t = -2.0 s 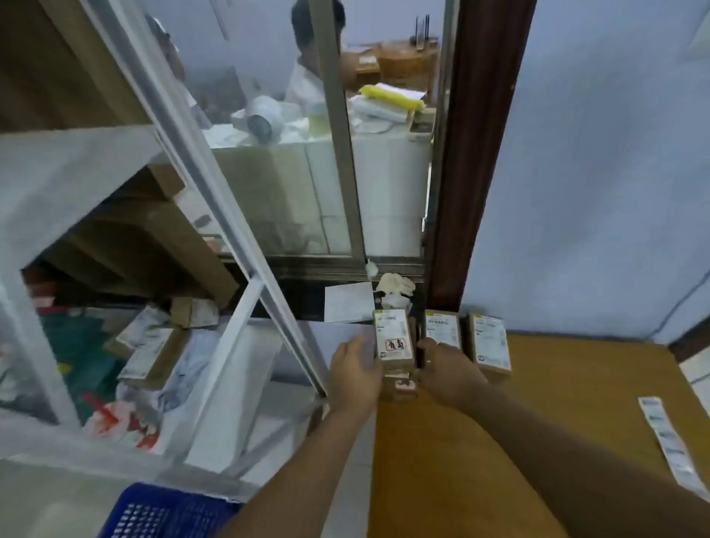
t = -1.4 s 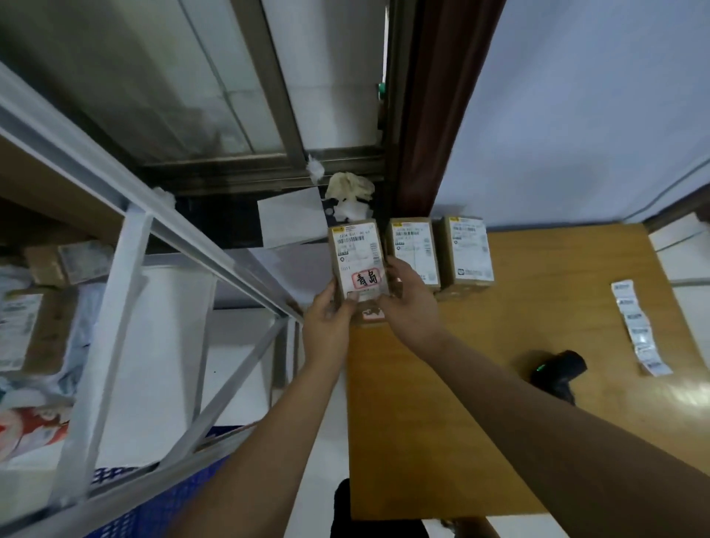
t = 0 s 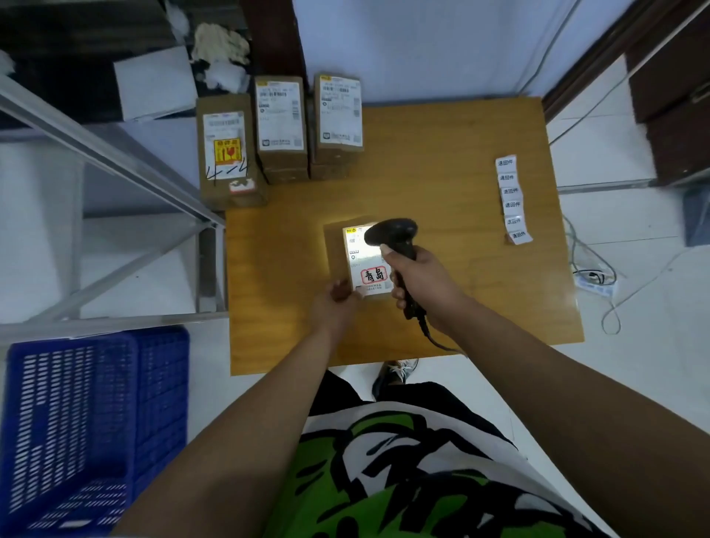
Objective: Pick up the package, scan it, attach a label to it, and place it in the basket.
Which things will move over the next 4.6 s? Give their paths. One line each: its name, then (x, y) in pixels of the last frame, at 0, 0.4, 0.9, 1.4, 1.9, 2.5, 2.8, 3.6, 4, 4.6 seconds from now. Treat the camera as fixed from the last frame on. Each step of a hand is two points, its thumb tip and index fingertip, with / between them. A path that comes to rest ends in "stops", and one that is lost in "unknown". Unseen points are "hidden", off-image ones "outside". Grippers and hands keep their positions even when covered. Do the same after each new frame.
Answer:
black handheld barcode scanner: (401, 253) (397, 249) (396, 251) (441, 255) (456, 281) stops
white strip of sticker labels: (513, 200) (513, 200) (513, 200) (513, 200) (517, 198) (515, 208) (467, 225) (334, 266) (333, 274) (299, 277)
small white sticker with black characters: hidden hidden hidden hidden hidden hidden hidden (280, 292) (323, 285) (373, 277)
left hand: (363, 289)/(350, 284) (366, 288)/(353, 287) (365, 286)/(345, 291) (367, 284)/(350, 265) (471, 273)/(472, 260) (507, 247)/(504, 235) (494, 223)/(488, 214) (270, 290)/(277, 284) (324, 285)/(319, 282) (363, 272)/(356, 264)
right hand: (384, 248)/(384, 257) (380, 242)/(385, 253) (378, 245)/(382, 257) (439, 287)/(450, 266) (508, 244)/(513, 244) (504, 229)/(517, 226) (477, 228)/(478, 226) (289, 280)/(291, 286) (334, 278)/(334, 290) (375, 268)/(395, 263)

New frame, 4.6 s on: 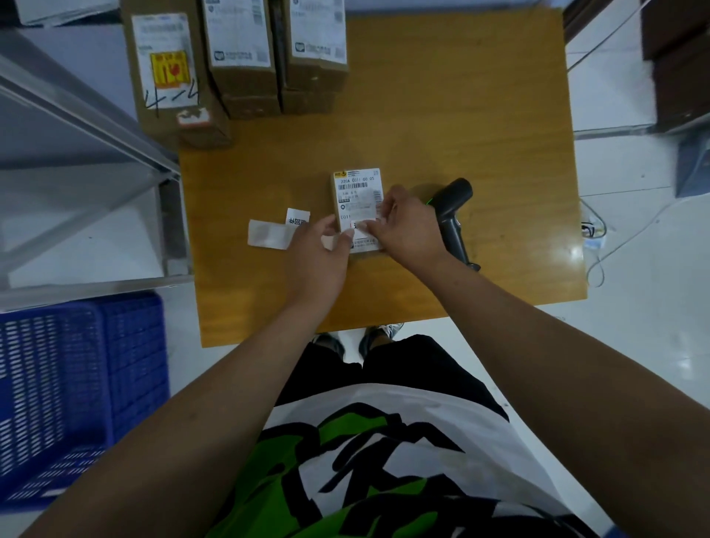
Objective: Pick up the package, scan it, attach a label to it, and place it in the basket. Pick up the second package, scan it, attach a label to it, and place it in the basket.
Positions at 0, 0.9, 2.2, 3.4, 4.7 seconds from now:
small cardboard box with red-stamped shipping label: (358, 207) (258, 210) outside (79, 431) hidden
small white sticker with black characters: (362, 232) (284, 238) outside (70, 442) hidden
left hand: (350, 227)/(341, 217) (247, 254)/(224, 253) outside (79, 438)/(76, 450) outside
right hand: (364, 222)/(388, 215) (287, 242)/(304, 207) outside (67, 438)/(74, 432) outside

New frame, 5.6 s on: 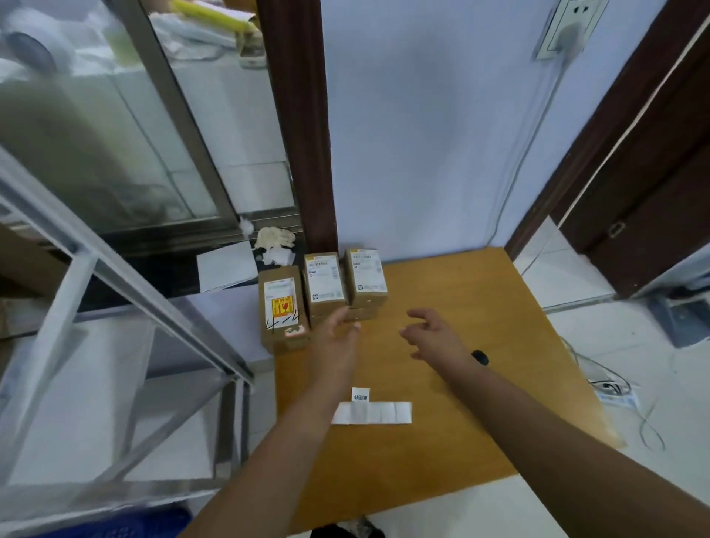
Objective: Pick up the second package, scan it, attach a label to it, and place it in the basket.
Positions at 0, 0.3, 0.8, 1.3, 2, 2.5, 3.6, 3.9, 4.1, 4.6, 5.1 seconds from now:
small cardboard box with white shipping label: (366, 273) (366, 269) (398, 301) (437, 385) (431, 380) (438, 380) (456, 369) (456, 369) (456, 369) (450, 376) (451, 375)
black handheld barcode scanner: (479, 358) (479, 358) (479, 358) (472, 379) (459, 365) (459, 363) (478, 358) (484, 367) stops
small white sticker with black characters: (361, 395) (361, 395) (361, 395) (361, 395) (361, 395) (361, 395) (398, 370) (444, 390) (448, 396) (436, 391) (442, 394)
left hand: (356, 320)/(348, 299) (366, 279)/(355, 261) (403, 313)/(381, 303) (442, 396)/(418, 390) (439, 397)/(418, 395) (427, 389)/(403, 392) (393, 369)/(398, 363) (443, 397)/(445, 367) (449, 401)/(445, 369) (434, 389)/(421, 368) (445, 393)/(421, 368)
right hand: (400, 328)/(406, 315) (387, 285)/(396, 274) (423, 315)/(420, 301) (476, 406)/(489, 381) (454, 358)/(452, 374) (454, 358)/(451, 369) (476, 366)/(482, 349) (451, 392)/(448, 386) (452, 394)/(450, 390) (457, 391)/(460, 385) (451, 387)/(460, 382)

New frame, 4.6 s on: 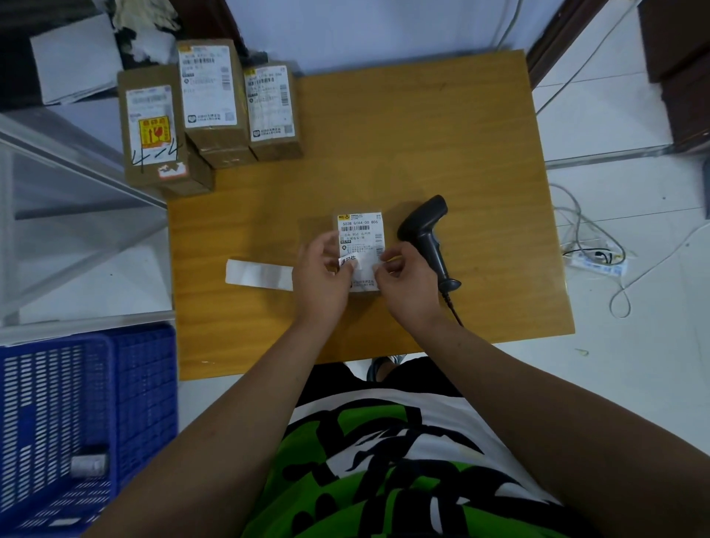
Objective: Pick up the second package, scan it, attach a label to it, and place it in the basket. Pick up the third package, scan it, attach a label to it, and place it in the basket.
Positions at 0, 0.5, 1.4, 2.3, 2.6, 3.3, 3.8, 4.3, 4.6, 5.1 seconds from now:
small cardboard box with white shipping label: (359, 251) (367, 249) outside outside outside (89, 443) stops
small white sticker with black characters: (353, 263) (362, 267) outside outside outside (88, 448) hidden hidden hidden hidden
left hand: (351, 261)/(339, 233) (364, 267)/(340, 233) outside outside outside (95, 448)/(90, 452) outside outside outside outside
right hand: (381, 266)/(387, 258) (376, 259)/(392, 253) outside outside outside (85, 444)/(91, 441) outside outside outside outside

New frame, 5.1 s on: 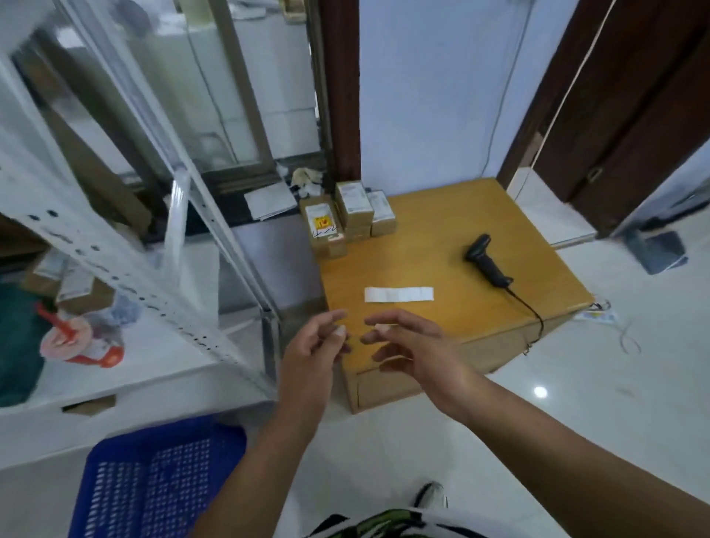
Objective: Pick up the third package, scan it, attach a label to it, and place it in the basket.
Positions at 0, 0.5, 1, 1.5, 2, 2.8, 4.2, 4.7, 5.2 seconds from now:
small cardboard box with white shipping label: (354, 200) (354, 200) (355, 196) (384, 209) (449, 252) (458, 256) (460, 240) stops
black handheld barcode scanner: (486, 262) (486, 262) (486, 262) (486, 262) (486, 262) (472, 246) (482, 246) stops
white strip of sticker labels: (398, 294) (398, 294) (398, 294) (398, 294) (398, 294) (398, 294) (414, 273) (445, 216) (434, 241)
left hand: (339, 331)/(348, 314) (356, 258)/(361, 249) (357, 197)/(345, 201) (390, 222)/(378, 218) (450, 270)/(436, 265) (458, 272)/(441, 272) (412, 270)/(410, 270) (442, 218)/(439, 212) (432, 226)/(424, 224)
right hand: (383, 330)/(368, 324) (440, 255)/(430, 252) (374, 208)/(379, 202) (406, 215)/(403, 210) (464, 263)/(457, 251) (471, 241)/(468, 246) (482, 253)/(493, 242) (450, 221)/(447, 230) (440, 234)/(431, 236)

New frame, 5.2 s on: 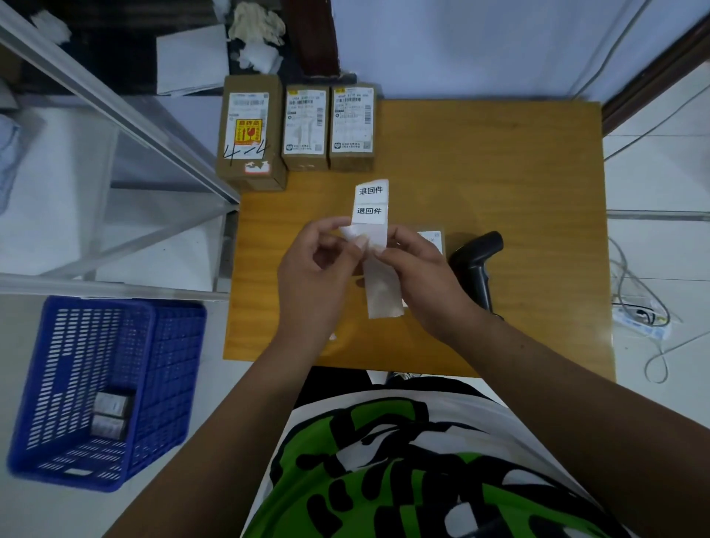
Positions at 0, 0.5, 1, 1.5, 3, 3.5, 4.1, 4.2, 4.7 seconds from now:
small cardboard box with white shipping label: (428, 250) (428, 250) (428, 250) (428, 250) (373, 269) outside outside outside outside
white strip of sticker labels: (376, 246) (354, 266) (353, 254) (353, 254) (353, 254) (353, 254) hidden hidden hidden
small white sticker with black characters: (353, 232) (323, 243) (379, 236) (436, 269) (379, 276) outside outside outside (22, 414)
left hand: (357, 237)/(350, 224) (329, 243)/(328, 239) (386, 254)/(382, 225) (424, 278)/(428, 258) (359, 278)/(355, 274) outside outside outside (23, 419)/(21, 418)
right hand: (376, 250)/(364, 243) (352, 265)/(344, 270) (399, 238)/(394, 246) (440, 262)/(437, 264) (393, 266)/(405, 269) outside outside outside (27, 415)/(36, 404)

